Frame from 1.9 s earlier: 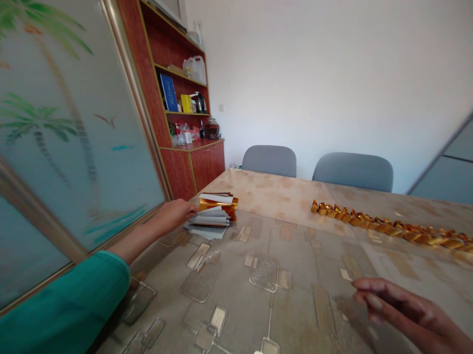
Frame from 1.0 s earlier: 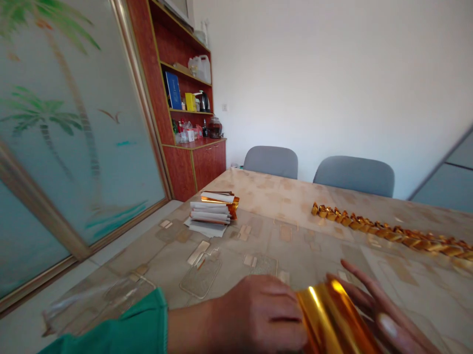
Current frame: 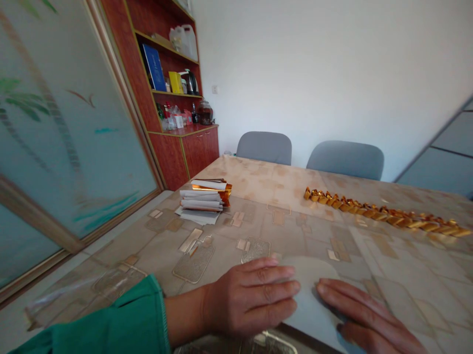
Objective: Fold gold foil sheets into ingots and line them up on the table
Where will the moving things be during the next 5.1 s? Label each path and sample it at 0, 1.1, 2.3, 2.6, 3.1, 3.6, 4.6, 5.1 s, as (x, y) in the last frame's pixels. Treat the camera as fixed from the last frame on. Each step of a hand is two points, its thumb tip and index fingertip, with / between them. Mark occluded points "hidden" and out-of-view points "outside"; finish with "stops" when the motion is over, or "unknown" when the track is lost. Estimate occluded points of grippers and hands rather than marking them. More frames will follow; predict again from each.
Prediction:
gold foil sheet: (312, 295) (293, 284) (289, 286) (288, 285) (289, 281) stops
left hand: (282, 312)/(292, 305) (262, 293)/(281, 276) (259, 302)/(279, 295) (263, 298)/(280, 294) (266, 304)/(285, 290) outside/(297, 305) (242, 320)/(264, 287) (273, 303)/(288, 302)

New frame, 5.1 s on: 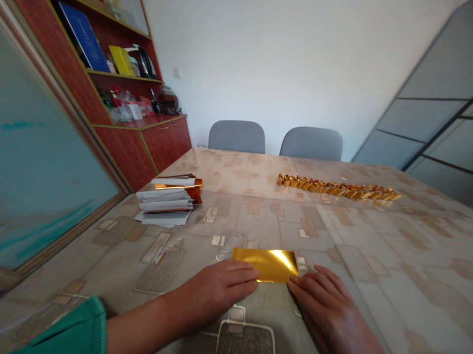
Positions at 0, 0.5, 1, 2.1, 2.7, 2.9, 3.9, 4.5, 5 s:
left hand: (249, 294)/(264, 288) (252, 275)/(252, 278) (246, 288)/(248, 287) (237, 284)/(235, 286) (236, 278)/(234, 281) (235, 281)/(234, 281) (230, 287)/(251, 280) outside/(264, 307) outside/(261, 298)
right hand: (300, 300)/(284, 291) (267, 275)/(268, 283) (270, 281)/(272, 298) (263, 288)/(267, 307) (263, 285)/(266, 300) (259, 282)/(266, 301) (258, 289)/(260, 288) (268, 286)/(262, 296) (268, 289)/(259, 291)

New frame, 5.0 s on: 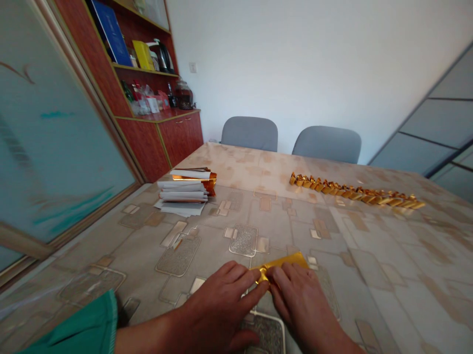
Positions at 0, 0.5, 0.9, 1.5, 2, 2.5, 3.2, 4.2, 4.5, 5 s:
gold foil sheet: (278, 265) (280, 268) (284, 272) (285, 274) (272, 258) (285, 279) (276, 262) (273, 262) (272, 261) (269, 262)
left hand: (258, 343)/(271, 291) (249, 349)/(273, 290) (252, 342)/(271, 292) (234, 302)/(253, 271) (259, 282)/(270, 272) (289, 320)/(286, 278) (279, 326)/(279, 279) (251, 283)/(249, 283) (251, 279)/(248, 278) (248, 271)/(245, 274)
right hand: (278, 284)/(269, 285) (272, 285)/(264, 276) (278, 307)/(267, 293) (288, 315)/(271, 306) (276, 287)/(259, 279) (289, 267)/(277, 264) (281, 290)/(277, 299) (272, 285)/(270, 293) (272, 274)/(276, 286) (270, 266)/(278, 281)

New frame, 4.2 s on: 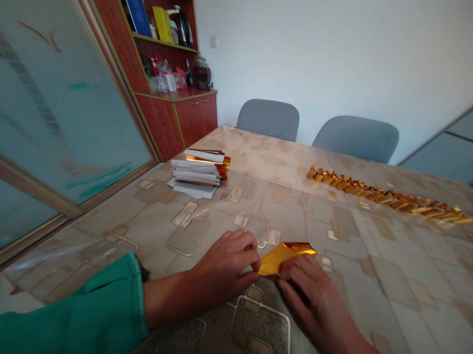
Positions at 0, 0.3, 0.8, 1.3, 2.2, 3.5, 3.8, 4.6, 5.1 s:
gold foil sheet: (284, 257) (282, 255) (279, 256) (279, 256) (290, 257) (294, 258) (285, 267) (278, 266) (283, 277)
left hand: (257, 273)/(255, 272) (258, 269)/(255, 268) (255, 260)/(252, 263) (255, 260)/(262, 259) (270, 272)/(272, 267) (275, 283)/(282, 276) (273, 277)/(269, 276) (269, 265)/(279, 245) (279, 271)/(268, 273)
right hand: (281, 279)/(278, 288) (281, 269)/(284, 281) (280, 260)/(287, 277) (277, 260)/(289, 275) (300, 303)/(283, 279) (320, 264)/(307, 244) (303, 271)/(292, 271) (290, 259)/(289, 265) (290, 288)/(293, 298)

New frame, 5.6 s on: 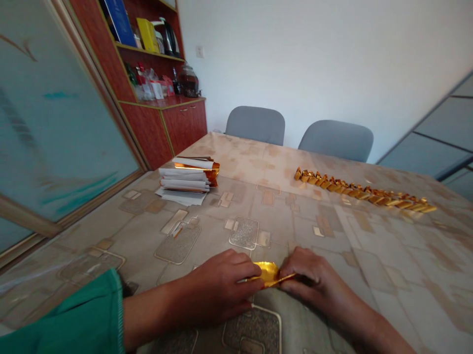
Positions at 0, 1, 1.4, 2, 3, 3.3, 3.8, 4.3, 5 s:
left hand: (254, 300)/(265, 289) (254, 304)/(271, 282) (256, 303)/(269, 281) (251, 303)/(270, 283) (247, 297)/(271, 284) (245, 308)/(271, 282) (247, 312)/(269, 284) (240, 331)/(272, 283) (240, 315)/(270, 282)
right hand: (277, 283)/(280, 289) (280, 267)/(279, 272) (279, 267)/(279, 271) (277, 263)/(280, 260) (278, 265)/(284, 269) (271, 269)/(284, 268) (286, 266)/(284, 264) (279, 269)/(284, 267) (276, 314)/(268, 276)

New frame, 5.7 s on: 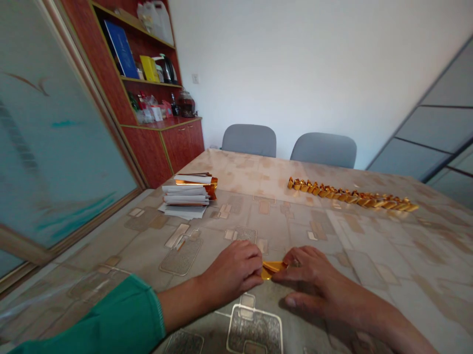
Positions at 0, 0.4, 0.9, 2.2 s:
left hand: (264, 280)/(259, 281) (260, 275)/(262, 264) (255, 269)/(253, 267) (265, 264)/(262, 273)
right hand: (287, 306)/(276, 290) (273, 265)/(272, 263) (268, 266)/(268, 267) (284, 249)/(285, 265)

